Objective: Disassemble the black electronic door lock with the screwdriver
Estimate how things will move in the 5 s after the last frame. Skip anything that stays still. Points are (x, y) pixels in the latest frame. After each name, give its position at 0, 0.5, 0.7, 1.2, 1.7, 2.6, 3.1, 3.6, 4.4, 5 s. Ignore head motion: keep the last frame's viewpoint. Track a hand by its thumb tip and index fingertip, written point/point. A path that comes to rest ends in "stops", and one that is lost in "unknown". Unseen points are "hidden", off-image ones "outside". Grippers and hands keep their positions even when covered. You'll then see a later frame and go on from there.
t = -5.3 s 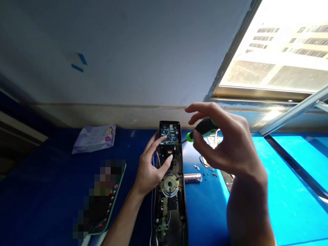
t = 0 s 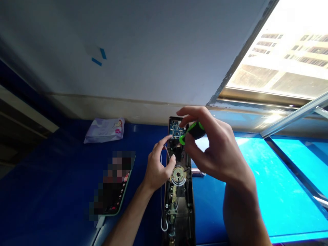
green and black screwdriver: (190, 135) (195, 133) (195, 135) (197, 137) (194, 136) (198, 137) (199, 136) (199, 135) (199, 133) (217, 128)
left hand: (174, 155)/(172, 137) (173, 155)/(171, 137) (173, 155)/(172, 137) (173, 155)/(172, 137) (173, 155)/(172, 137) (173, 155)/(173, 138) (173, 155)/(173, 138) (174, 154)/(173, 138) (173, 155)/(172, 138) (177, 153)/(179, 150)
right hand: (185, 134)/(175, 119) (183, 133)/(182, 128) (188, 131)/(181, 127) (192, 136)/(179, 122) (189, 139)/(178, 125) (190, 138)/(182, 124) (187, 135)/(182, 127) (190, 133)/(184, 124) (188, 134)/(181, 121) (214, 132)/(212, 110)

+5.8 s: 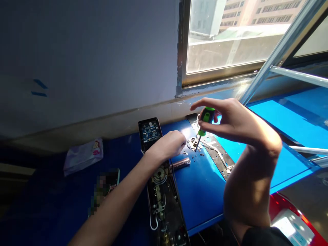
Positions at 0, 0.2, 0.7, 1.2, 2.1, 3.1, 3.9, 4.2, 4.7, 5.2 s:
green and black screwdriver: (204, 124) (207, 124) (207, 122) (205, 123) (185, 126) (180, 171) (177, 174) (178, 175) (181, 188) (181, 188)
left hand: (181, 145)/(182, 152) (181, 149)/(184, 153) (180, 148)/(185, 151) (180, 149)/(188, 152) (160, 154)/(155, 140) (147, 170)/(142, 155) (145, 165)/(140, 152) (144, 165)/(139, 152) (143, 160)/(139, 149) (142, 163)/(138, 153)
right hand: (199, 124)/(190, 113) (202, 125)/(193, 113) (203, 124)/(194, 112) (201, 124)/(192, 113) (181, 128)/(177, 118) (179, 169)/(185, 172) (177, 173)/(181, 177) (176, 172)/(182, 176) (168, 157)/(171, 160) (151, 158)/(149, 157)

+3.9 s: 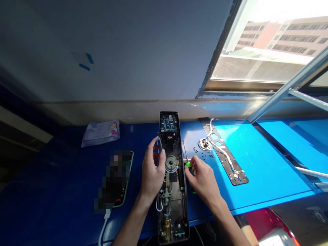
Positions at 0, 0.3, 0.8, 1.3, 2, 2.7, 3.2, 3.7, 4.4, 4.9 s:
green and black screwdriver: (189, 166) (190, 167) (191, 178) stops
black plastic cover: (171, 145) (171, 145) (171, 145) (170, 144) (168, 144) (169, 145) (216, 145) (210, 164) (212, 163) (214, 163)
left hand: (163, 150)/(158, 138) (162, 150)/(157, 139) (162, 146)/(158, 135) (162, 147)/(158, 138) (161, 148)/(158, 139) (160, 148)/(155, 136) (203, 150)/(207, 147) (206, 162)/(204, 166) (201, 152)/(203, 152) (161, 141)/(163, 132)
right hand: (187, 166)/(191, 170) (187, 164)/(193, 169) (186, 147)/(188, 151) (169, 145)/(168, 144) (171, 145)/(169, 145) (176, 141)/(174, 143) (219, 143)/(217, 145) (213, 158)/(215, 162) (211, 153)/(209, 154) (173, 141)/(169, 139)

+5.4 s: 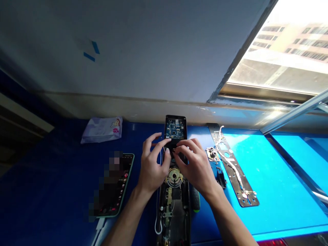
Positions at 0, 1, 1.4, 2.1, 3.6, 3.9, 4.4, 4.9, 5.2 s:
green and black screwdriver: (195, 195) (195, 195) (195, 195) (195, 195) (234, 127) (230, 125) (221, 125) (217, 128) (220, 132)
small copper-coloured square part: (174, 150) (198, 146) (198, 148) (201, 151) stops
left hand: (166, 148)/(171, 140) (198, 152)/(203, 151) (198, 152)/(202, 151) (170, 145)/(174, 133) (173, 149)/(169, 132) (175, 148)/(173, 133) (173, 153)/(173, 135) (175, 153)/(173, 135) (176, 151)/(173, 135)
right hand: (177, 151)/(173, 155) (194, 147)/(196, 144) (194, 148)/(196, 146) (191, 163)/(195, 164) (217, 127)/(229, 114) (216, 126)/(223, 109) (210, 126)/(215, 113) (208, 126)/(212, 121) (207, 119)/(216, 132)

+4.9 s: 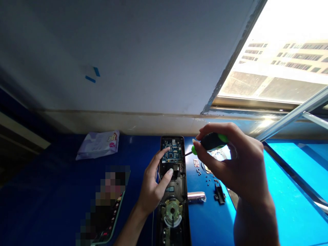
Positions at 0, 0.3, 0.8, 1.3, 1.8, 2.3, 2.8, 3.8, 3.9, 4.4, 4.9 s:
green and black screwdriver: (204, 146) (207, 151) (211, 153) (211, 157) (215, 159) (216, 158) (219, 155) (214, 154) stops
right hand: (197, 143)/(200, 139) (195, 137)/(204, 149) (201, 139)/(200, 136) (207, 145)/(198, 131) (212, 150)/(199, 133) (205, 150)/(199, 132) (206, 146)/(202, 134) (208, 150)/(199, 133) (202, 150)/(199, 141) (204, 149)/(201, 137) (208, 149)/(202, 137)

